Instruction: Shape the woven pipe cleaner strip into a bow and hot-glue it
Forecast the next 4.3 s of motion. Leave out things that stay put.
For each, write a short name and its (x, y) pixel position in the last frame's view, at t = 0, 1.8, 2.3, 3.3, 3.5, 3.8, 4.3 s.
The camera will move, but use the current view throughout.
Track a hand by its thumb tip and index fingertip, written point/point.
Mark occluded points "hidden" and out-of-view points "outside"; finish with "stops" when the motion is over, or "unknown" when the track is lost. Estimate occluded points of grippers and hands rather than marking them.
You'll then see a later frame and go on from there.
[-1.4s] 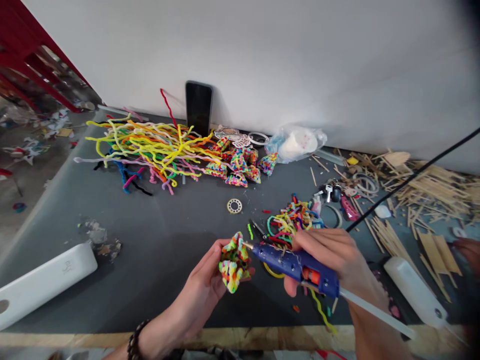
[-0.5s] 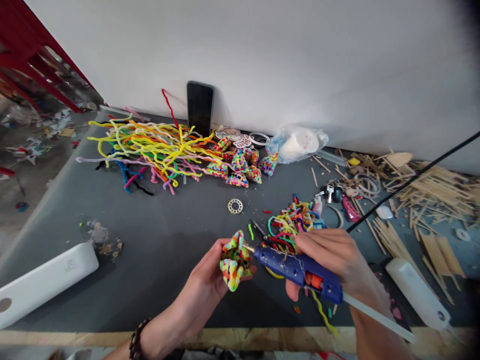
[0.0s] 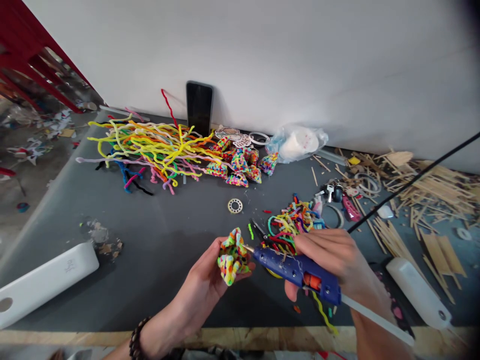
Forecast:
multicolored woven pipe cleaner bow: (233, 257) (233, 249) (232, 250) (232, 251) (232, 251) (230, 248) (228, 247)
right hand: (282, 269)/(307, 265) (280, 266)/(291, 255) (282, 258)/(292, 257) (284, 255)/(304, 262) (285, 257)/(304, 263) (280, 263)/(304, 264) (279, 264)/(306, 268)

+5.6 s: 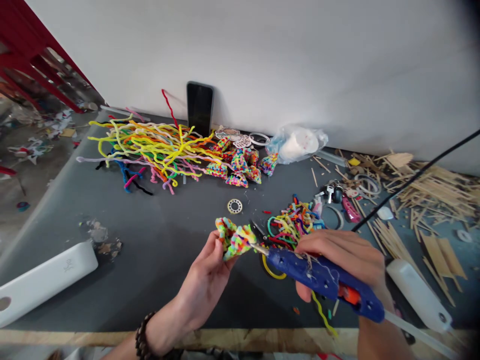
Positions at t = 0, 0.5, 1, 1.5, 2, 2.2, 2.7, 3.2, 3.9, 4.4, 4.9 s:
multicolored woven pipe cleaner bow: (235, 238) (242, 250) (246, 247) (245, 240) (245, 235) (244, 234) (241, 234) (240, 232) stops
blue hot glue gun: (323, 278) (295, 266) (297, 269) (294, 267) (294, 267) (293, 267) (294, 267) (295, 270) (297, 270) (299, 267) hidden
left hand: (221, 235)/(230, 230) (242, 251)/(242, 238) (235, 251)/(229, 243) (231, 246)/(226, 240) (231, 246)/(224, 240) (230, 247)/(223, 239) (229, 246)/(220, 239) (228, 246)/(219, 238) (225, 246)/(214, 238) stops
right hand: (292, 268)/(301, 259) (285, 260)/(295, 263) (281, 261)/(293, 267) (279, 258)/(299, 268) (278, 261)/(301, 267) (278, 259)/(303, 265) (276, 261)/(309, 267) (276, 263)/(309, 267) (277, 262)/(309, 268) (284, 262)/(296, 259) unknown

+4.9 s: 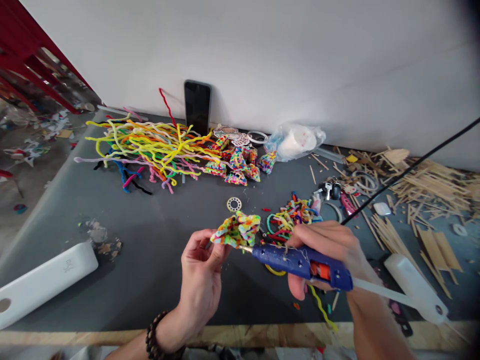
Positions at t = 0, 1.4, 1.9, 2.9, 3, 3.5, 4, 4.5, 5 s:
multicolored woven pipe cleaner bow: (236, 230) (233, 229) (233, 228) (212, 217) (209, 216) (233, 238) (227, 246) (226, 251) (228, 271)
blue hot glue gun: hidden (305, 262) (300, 261) (282, 231) (285, 220) (289, 190) stops
left hand: (224, 243)/(214, 237) (221, 242)/(210, 236) (221, 242)/(210, 236) (205, 232)/(197, 230) (200, 231)/(191, 230) (217, 243)/(213, 238) (214, 248)/(212, 243) (213, 258)/(220, 256) (210, 279)/(222, 278)

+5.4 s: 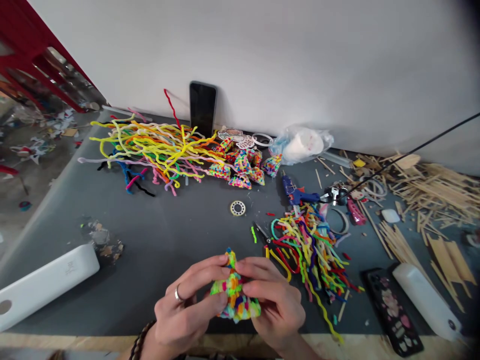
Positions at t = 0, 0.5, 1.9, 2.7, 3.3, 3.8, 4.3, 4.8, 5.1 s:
multicolored woven pipe cleaner bow: (235, 290) (236, 288) (228, 263) (228, 264) (229, 281) (229, 297) (231, 306) (231, 316) (233, 303)
left hand: (216, 294)/(227, 303) (217, 298)/(230, 300) (226, 276)/(226, 255) (227, 280)/(226, 258) (220, 291)/(230, 283) (222, 319)/(234, 312) (216, 352)/(230, 345) outside/(231, 352) (226, 320)/(227, 305)
right hand: (244, 297)/(243, 290) (245, 295)/(243, 285) (228, 285)/(230, 252) (229, 285)/(232, 251) (241, 294)/(237, 287) (246, 311)/(241, 312) (251, 340)/(240, 345) outside/(246, 354) (242, 311)/(241, 302)

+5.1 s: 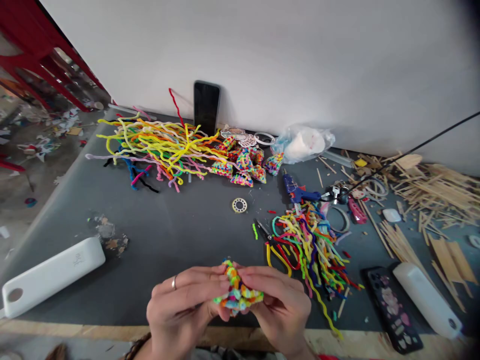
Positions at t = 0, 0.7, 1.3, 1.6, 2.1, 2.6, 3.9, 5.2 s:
multicolored woven pipe cleaner bow: (235, 290) (224, 248) (223, 253) (219, 255) (218, 247) (222, 246) (219, 244) (221, 257)
left hand: (229, 305)/(230, 291) (221, 257)/(221, 234) (220, 265)/(217, 242) (219, 264)/(214, 242) (216, 255)/(215, 236) (218, 248)/(220, 239) (213, 247)/(219, 243) (213, 259)/(219, 250)
right hand: (244, 299)/(243, 289) (225, 261)/(225, 238) (223, 270)/(224, 243) (222, 267)/(226, 245) (221, 252)/(225, 239) (227, 249)/(226, 238) (224, 253)/(224, 245) (231, 256)/(224, 247)

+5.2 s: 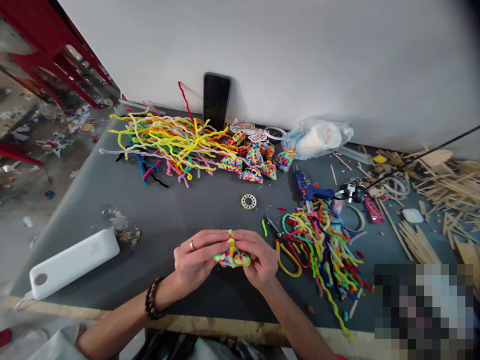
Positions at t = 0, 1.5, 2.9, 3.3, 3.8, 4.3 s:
multicolored woven pipe cleaner bow: (232, 253) (232, 246) (232, 230) (232, 229) (230, 231) (231, 242)
left hand: (223, 254)/(231, 246) (221, 243)/(232, 237) (227, 242)/(221, 226) (227, 242)/(222, 225) (224, 240)/(221, 223) (221, 248)/(231, 245)
right hand: (242, 252)/(235, 243) (236, 248)/(234, 237) (234, 250)/(231, 226) (230, 247)/(231, 225) (229, 251)/(230, 225) (238, 254)/(238, 243)

